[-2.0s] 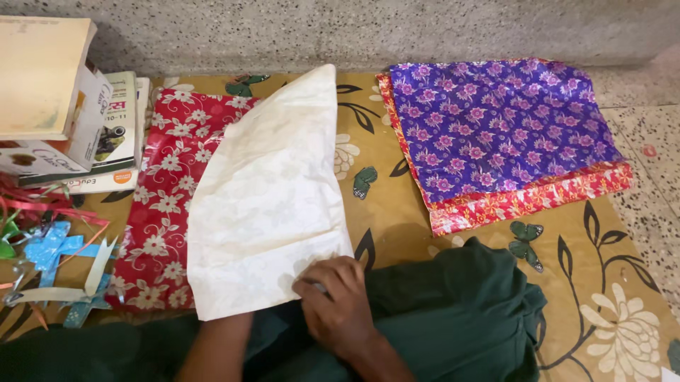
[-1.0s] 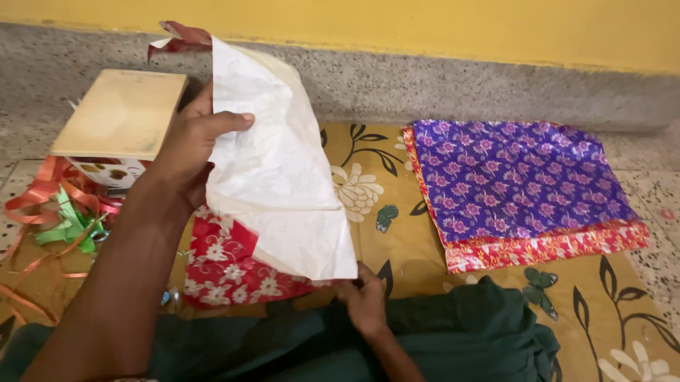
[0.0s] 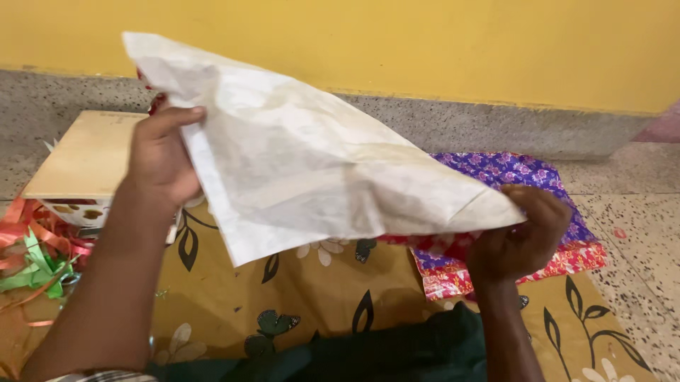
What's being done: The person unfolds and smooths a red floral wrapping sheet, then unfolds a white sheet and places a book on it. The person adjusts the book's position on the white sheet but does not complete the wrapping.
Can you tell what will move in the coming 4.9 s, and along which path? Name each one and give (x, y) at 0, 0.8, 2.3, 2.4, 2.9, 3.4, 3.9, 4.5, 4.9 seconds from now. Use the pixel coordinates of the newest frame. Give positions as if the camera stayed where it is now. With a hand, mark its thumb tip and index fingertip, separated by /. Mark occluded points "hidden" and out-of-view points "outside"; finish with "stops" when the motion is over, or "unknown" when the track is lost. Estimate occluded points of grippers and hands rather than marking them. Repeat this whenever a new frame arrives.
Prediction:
red floral wrapping sheet with white back: (313, 164) (300, 226) (301, 238) stops
left hand: (203, 116)/(219, 85) (175, 250)/(168, 234) (270, 323)/(262, 273) (262, 329)/(253, 272) (248, 329)/(224, 267) (256, 312)/(228, 259) (260, 330)/(234, 270) (286, 280)/(273, 247) (291, 278)/(281, 247)
right hand: (511, 198)/(514, 197) (355, 319)/(346, 304) (309, 298)/(311, 268) (303, 301)/(306, 269) (350, 280)/(365, 255) (346, 280)/(363, 255) (392, 273)/(422, 263) (314, 301)/(320, 269) (356, 265)/(374, 244)

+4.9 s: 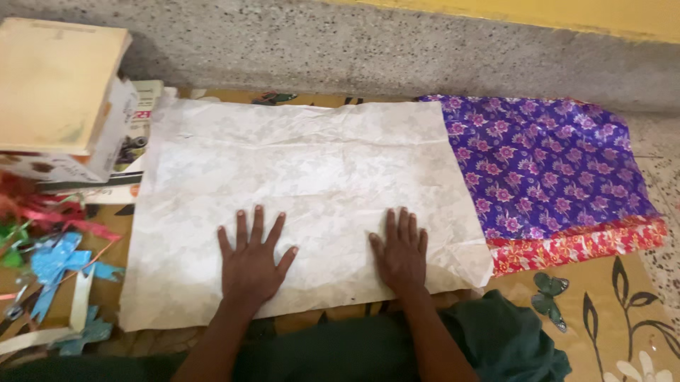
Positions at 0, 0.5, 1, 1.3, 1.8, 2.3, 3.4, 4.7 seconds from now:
left hand: (295, 249)/(282, 213) (298, 247)/(286, 213) (299, 249)/(286, 215) (300, 250)/(287, 214) (300, 251)/(287, 215) (300, 247)/(288, 209) (217, 198)/(192, 171) (313, 166)/(303, 138)
right hand: (372, 234)/(394, 209) (346, 224)/(357, 192) (401, 194)/(426, 173) (364, 204)/(373, 175) (413, 185)/(433, 164) (363, 199)/(380, 172) (361, 201)/(375, 176) (343, 173)/(356, 146)

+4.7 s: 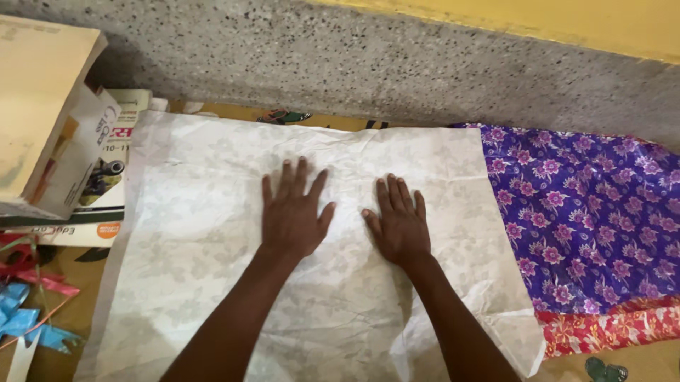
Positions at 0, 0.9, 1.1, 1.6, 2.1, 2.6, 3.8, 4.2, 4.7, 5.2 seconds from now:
left hand: (331, 204)/(320, 170) (344, 201)/(329, 162) (343, 201)/(330, 162) (345, 201)/(330, 164) (336, 194)/(328, 163) (358, 173)/(347, 148) (197, 165)/(155, 128) (228, 209)/(192, 173) (169, 221)/(126, 181) (245, 276)/(218, 233)
right hand: (366, 212)/(382, 180) (434, 176)/(452, 153) (439, 171)/(460, 148) (451, 164)/(475, 148) (343, 192)/(357, 167) (336, 199)/(353, 168) (342, 194)/(354, 171) (343, 193)/(355, 169) (343, 192)/(354, 170) (345, 190)/(358, 165)

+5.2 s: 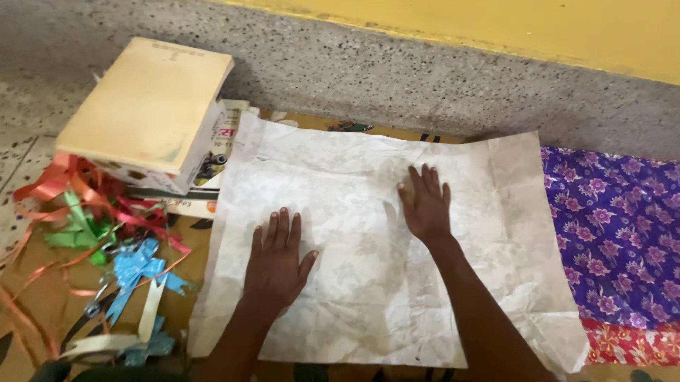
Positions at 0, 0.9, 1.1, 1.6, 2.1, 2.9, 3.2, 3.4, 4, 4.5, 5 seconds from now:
left hand: (313, 253)/(294, 214) (299, 256)/(265, 224) (358, 316)/(331, 274) (312, 298)/(278, 268) (345, 305)/(325, 259) (355, 321)/(335, 273) (355, 323)/(335, 272) (353, 321)/(334, 271) (353, 324)/(335, 270) (353, 323)/(335, 269) (307, 309)/(266, 259)
right hand: (400, 189)/(412, 168) (404, 255)/(417, 227) (393, 271)/(409, 238) (372, 313)/(386, 278) (368, 311)/(382, 275) (415, 305)/(439, 275) (479, 295)/(518, 289) (460, 293)/(491, 273) (461, 294)/(479, 263) (469, 294)/(494, 261) (434, 339)/(455, 285)

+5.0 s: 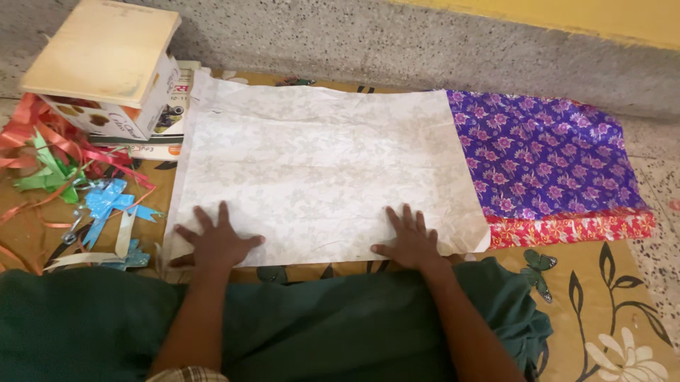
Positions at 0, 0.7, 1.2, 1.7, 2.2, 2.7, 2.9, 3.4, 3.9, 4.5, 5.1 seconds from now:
left hand: (263, 235)/(223, 196) (225, 222)/(178, 198) (246, 211)/(238, 195) (272, 223)/(263, 205) (274, 235)/(266, 215) (284, 246)/(271, 207) (286, 249)/(272, 207) (239, 245)/(221, 212) (168, 186)/(150, 174) (123, 125)/(110, 117) (72, 90)/(51, 79)
right hand: (372, 250)/(389, 209) (378, 236)/(389, 207) (361, 262)/(354, 227) (361, 247)/(358, 239) (359, 246)/(362, 230) (360, 249)/(367, 218) (360, 249)/(367, 217) (361, 244)/(367, 214) (311, 229)/(308, 207) (175, 131)/(177, 128) (125, 83)/(135, 89)

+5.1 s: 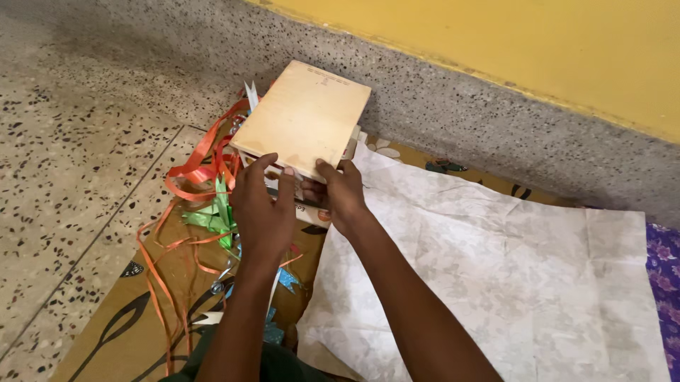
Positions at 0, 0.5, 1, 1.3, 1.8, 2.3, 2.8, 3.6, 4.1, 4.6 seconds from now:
red floral wrapping sheet with white back: (483, 292) (483, 292) (483, 292) (483, 292) (483, 292) (483, 292) (483, 292) (483, 292) (494, 307) (523, 330)
tan paperback book: (303, 118) (318, 127) (442, 214) (516, 306) (516, 356) (476, 344) (468, 336) (541, 374) outside (578, 375)
left hand: (289, 171)/(272, 155) (289, 178)/(267, 158) (352, 250)/(350, 240) (391, 295)/(382, 283) (498, 381)/(477, 334) (467, 355)/(449, 306) (472, 354)/(458, 316) (358, 289)/(344, 267) (322, 293)/(318, 283) (374, 274)/(380, 257)
right hand: (320, 159)/(321, 161) (344, 164)/(348, 154) (475, 256)/(473, 221) (544, 374)/(545, 329) outside outside outside/(466, 375) outside outside outside

